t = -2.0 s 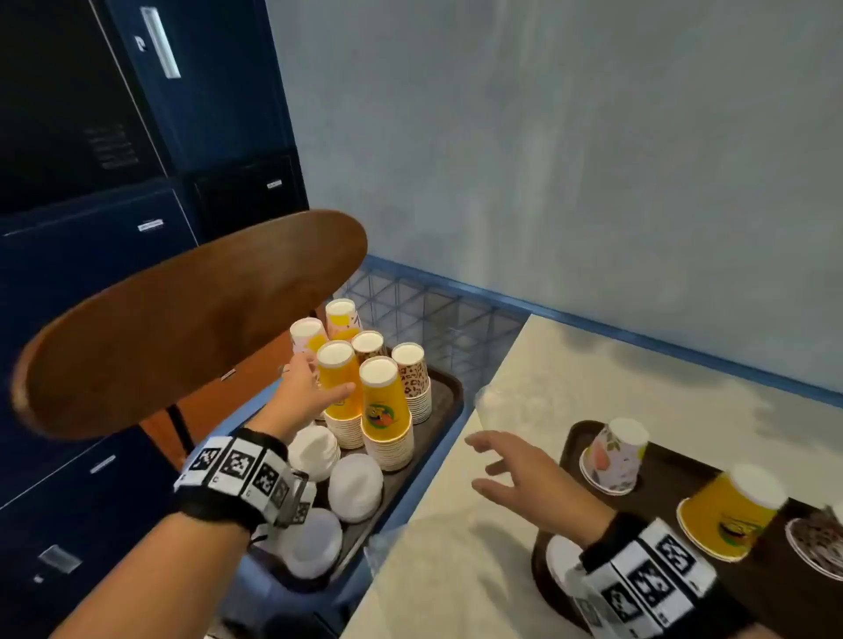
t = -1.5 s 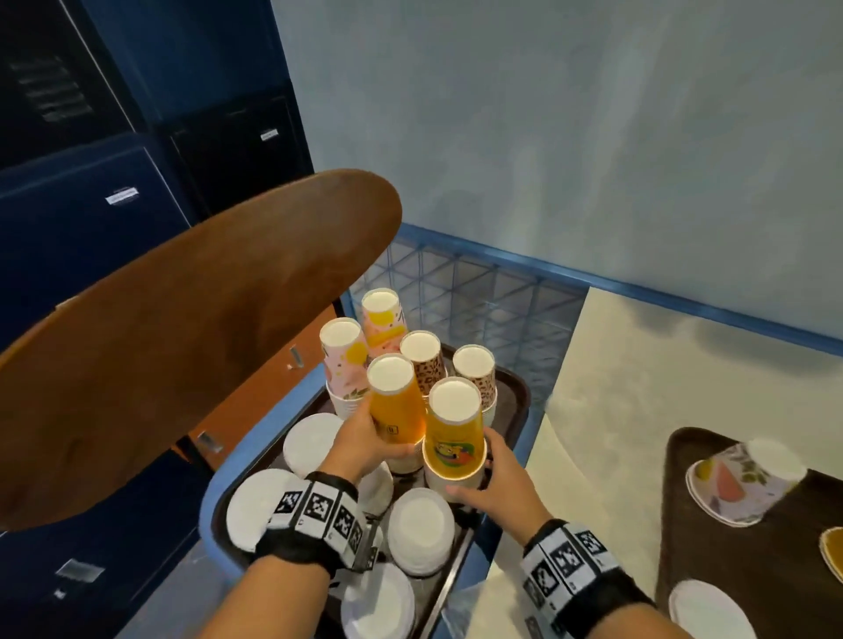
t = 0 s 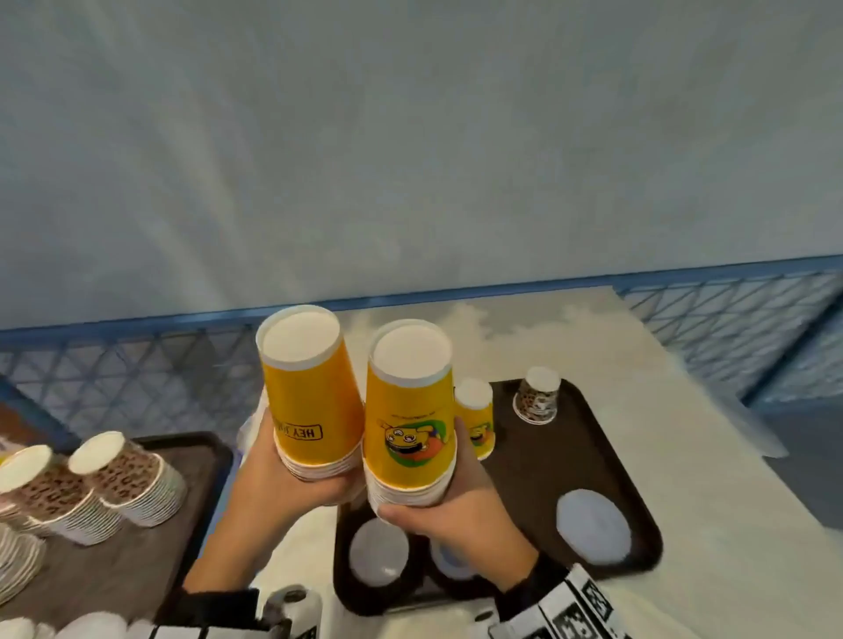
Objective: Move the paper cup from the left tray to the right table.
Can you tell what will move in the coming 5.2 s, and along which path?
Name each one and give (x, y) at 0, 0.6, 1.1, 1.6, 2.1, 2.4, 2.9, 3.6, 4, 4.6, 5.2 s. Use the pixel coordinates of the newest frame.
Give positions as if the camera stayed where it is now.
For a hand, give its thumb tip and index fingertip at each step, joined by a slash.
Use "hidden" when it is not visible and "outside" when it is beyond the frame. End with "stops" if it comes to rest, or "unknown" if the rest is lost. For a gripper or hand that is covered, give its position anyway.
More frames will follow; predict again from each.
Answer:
yellow paper cup stack with lettering: (311, 393) (618, 366) (648, 387) (644, 396) stops
yellow paper cup stack with cartoon: (410, 415) (712, 364) (709, 389) (711, 399) stops
leopard-print paper cup stack: (55, 494) (55, 494) (55, 494) (55, 494) (55, 494) (55, 494) (55, 494) (63, 503) (54, 482) (322, 425) (665, 424)
leopard-print paper cup stack: (128, 477) (128, 477) (128, 477) (128, 477) (128, 477) (128, 477) (128, 477) (137, 477) (135, 465) (406, 430) (741, 445)
left hand: (365, 491)/(330, 401) (655, 426)/(605, 373) (682, 436)/(634, 391) (665, 452)/(606, 397) (561, 441)/(507, 380) (336, 429)/(288, 398) (69, 491)/outside (113, 527)/(70, 486) (106, 520)/(76, 474) (374, 488)/(342, 415) (674, 478)/(642, 418)
right hand: (384, 512)/(422, 414) (679, 412)/(706, 371) (679, 430)/(708, 399) (677, 446)/(740, 404) (571, 415)/(606, 363) (363, 430)/(376, 355) (135, 479)/(136, 402) (119, 522)/(150, 457) (107, 515)/(144, 442) (387, 486)/(413, 410) (700, 477)/(738, 431)

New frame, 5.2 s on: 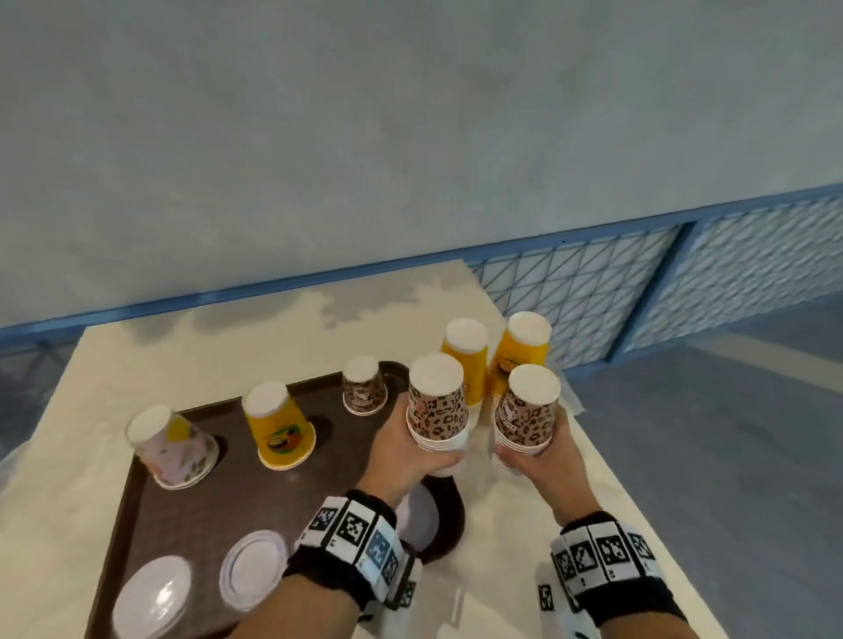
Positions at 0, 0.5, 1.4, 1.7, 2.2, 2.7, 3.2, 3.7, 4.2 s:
leopard-print paper cup stack: (436, 408) (483, 426) stops
leopard-print paper cup stack: (527, 414) (538, 426) (546, 421) stops
left hand: (461, 459)/(434, 401) (509, 474)/(474, 413) (25, 477)/outside outside outside outside outside outside outside
right hand: (491, 451)/(530, 398) (507, 464)/(541, 416) (96, 419)/(116, 325) outside outside outside outside outside outside

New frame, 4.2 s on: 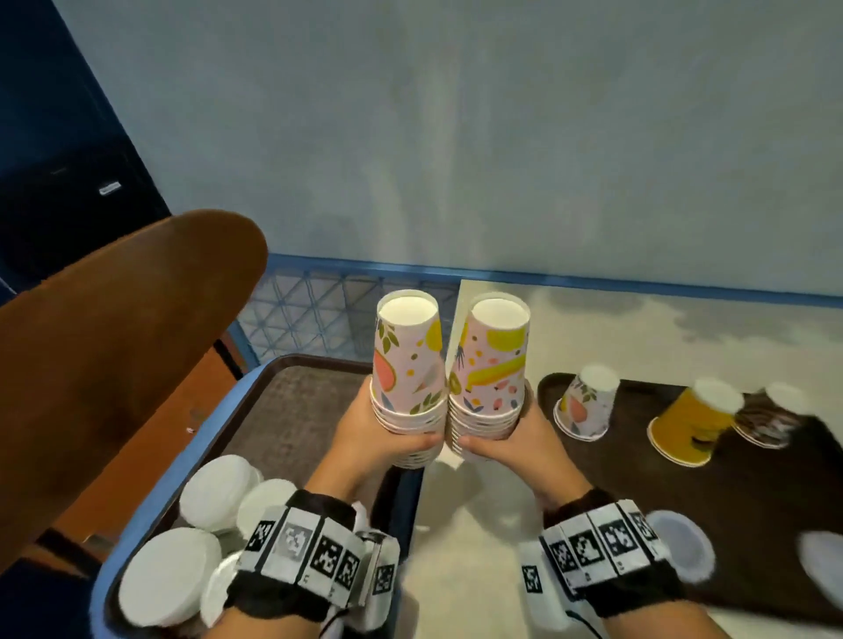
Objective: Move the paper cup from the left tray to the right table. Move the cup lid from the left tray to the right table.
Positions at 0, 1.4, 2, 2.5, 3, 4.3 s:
pink peach-print paper cup stack: (407, 374) outside outside stops
pink banana-print paper cup stack: (489, 372) outside outside stops
translucent lid stack: (308, 625) (308, 625) (308, 625) (308, 625) (308, 625) (345, 564)
translucent lid stack: (337, 534) (337, 534) (337, 534) (337, 534) (337, 534) (406, 516)
left hand: (442, 448)/(413, 376) outside outside (576, 552)/(527, 463) (311, 623)/(304, 577) (348, 545)/(336, 522)
right hand: (453, 443)/(483, 378) outside outside (662, 495)/(685, 406) (350, 548)/(366, 476) (409, 500)/(428, 467)

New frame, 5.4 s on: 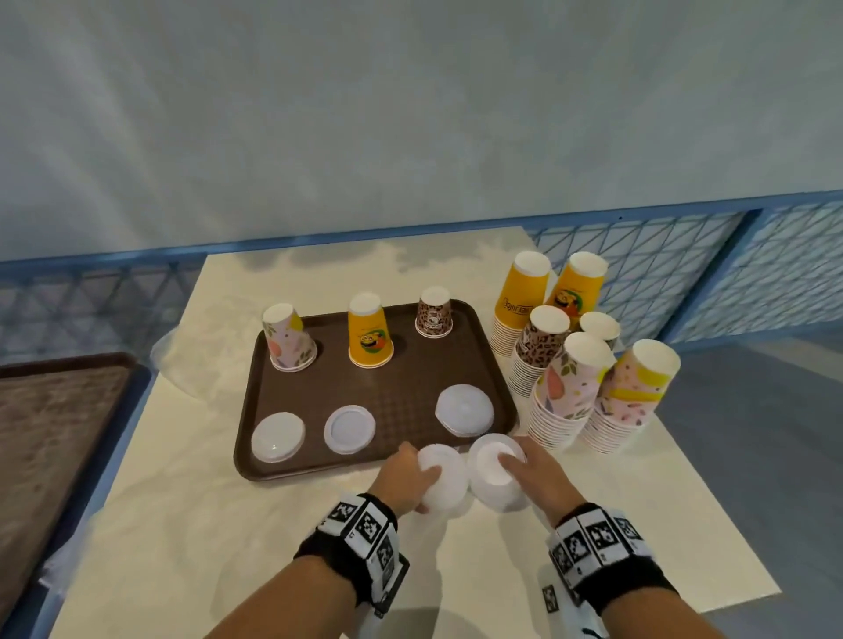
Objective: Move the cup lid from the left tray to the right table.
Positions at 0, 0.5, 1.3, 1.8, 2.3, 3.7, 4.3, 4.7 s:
small white lid stack: outside outside outside outside outside (220, 488) (296, 501) (297, 501)
small white lid stack: outside outside outside outside outside (279, 469) (335, 494) (323, 504)
left hand: (438, 466)/(418, 457) (437, 473)/(411, 465) (249, 449)/(221, 414) outside outside (234, 475)/(225, 476) (300, 481)/(278, 475) (301, 489)/(272, 483)
right hand: (498, 455)/(501, 441) (494, 460)/(501, 443) (280, 419)/(305, 371) outside outside (295, 455)/(326, 428) (361, 471)/(371, 450) (358, 484)/(366, 439)

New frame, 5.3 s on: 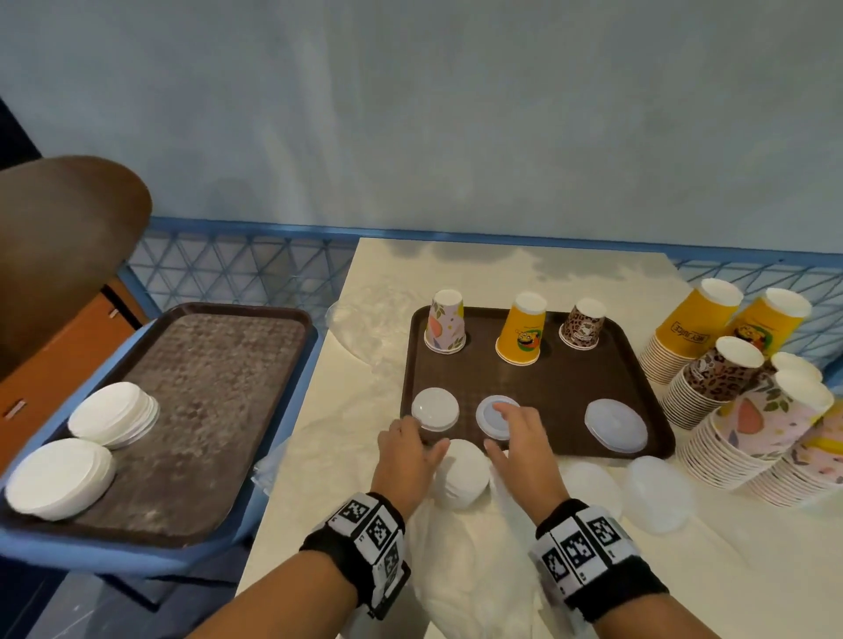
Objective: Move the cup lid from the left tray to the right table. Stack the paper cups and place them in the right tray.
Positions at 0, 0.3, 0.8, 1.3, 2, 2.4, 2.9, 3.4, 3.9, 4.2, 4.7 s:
large white lid stack: (59, 478) (59, 478) (59, 478) (82, 478) (104, 465) (252, 396) (521, 436) (602, 565) (593, 561) (591, 561) (583, 550)
large white lid stack: (113, 414) (113, 414) (113, 414) (107, 416) (141, 401) (320, 381) (614, 443) (689, 568) (678, 566) stops
left hand: (440, 434)/(418, 425) (324, 397)/(306, 379) (60, 455)/(32, 432) (91, 479)/(61, 462) (111, 455)/(76, 445) (255, 387)/(255, 392) (540, 414)/(514, 412) (610, 540)/(586, 528) (601, 539)/(570, 522) (597, 540)/(567, 515) (628, 493)/(604, 459)
right hand: (482, 440)/(486, 404) (353, 403)/(355, 371) (130, 418)/(152, 387) (91, 416)/(143, 386) (128, 405)/(172, 373) (309, 376)/(338, 352) (615, 425)/(623, 413) (700, 556)/(689, 539) (685, 551)/(685, 532) (681, 554)/(699, 531) (733, 514)/(758, 499)

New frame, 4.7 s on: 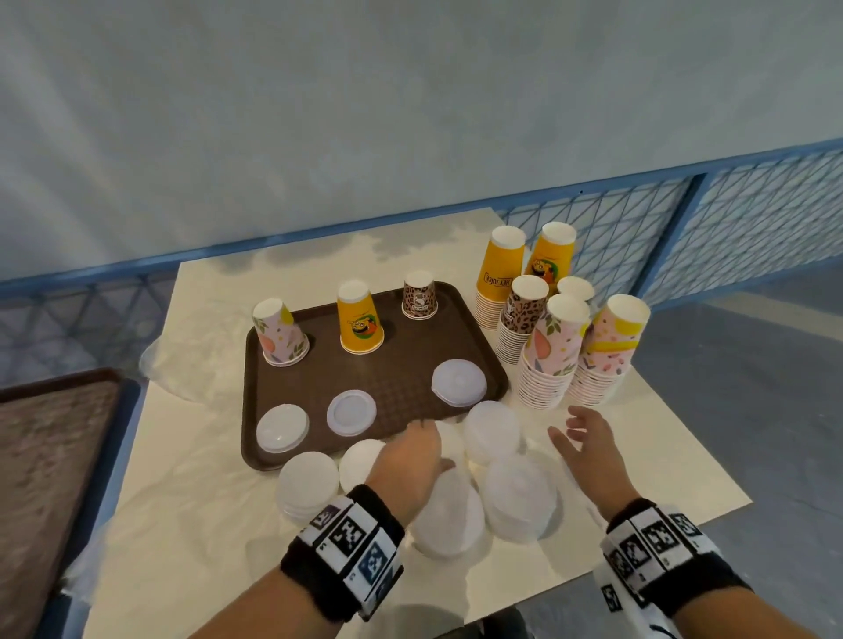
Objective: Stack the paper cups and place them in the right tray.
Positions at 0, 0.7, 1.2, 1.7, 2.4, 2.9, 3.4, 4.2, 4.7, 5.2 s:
pink peach-print paper cup stack: (552, 350) (546, 349) (551, 343) (476, 292) (262, 271) (269, 301) (273, 322) stops
pink banana-print paper cup stack: (607, 348) (611, 342) (617, 328) (567, 272) (503, 273) (476, 269) hidden hidden (230, 246) (230, 246)
left hand: (454, 449)/(436, 423) (571, 396)/(524, 363) (586, 387)/(535, 354) (515, 350)/(472, 304) (296, 307)/(253, 291) (304, 330)/(254, 316) unknown
right hand: (550, 430)/(568, 409) (576, 388)/(611, 356) (578, 374)/(606, 343) (523, 343)/(552, 287) (468, 349)/(502, 293) (445, 343)/(482, 287) unknown

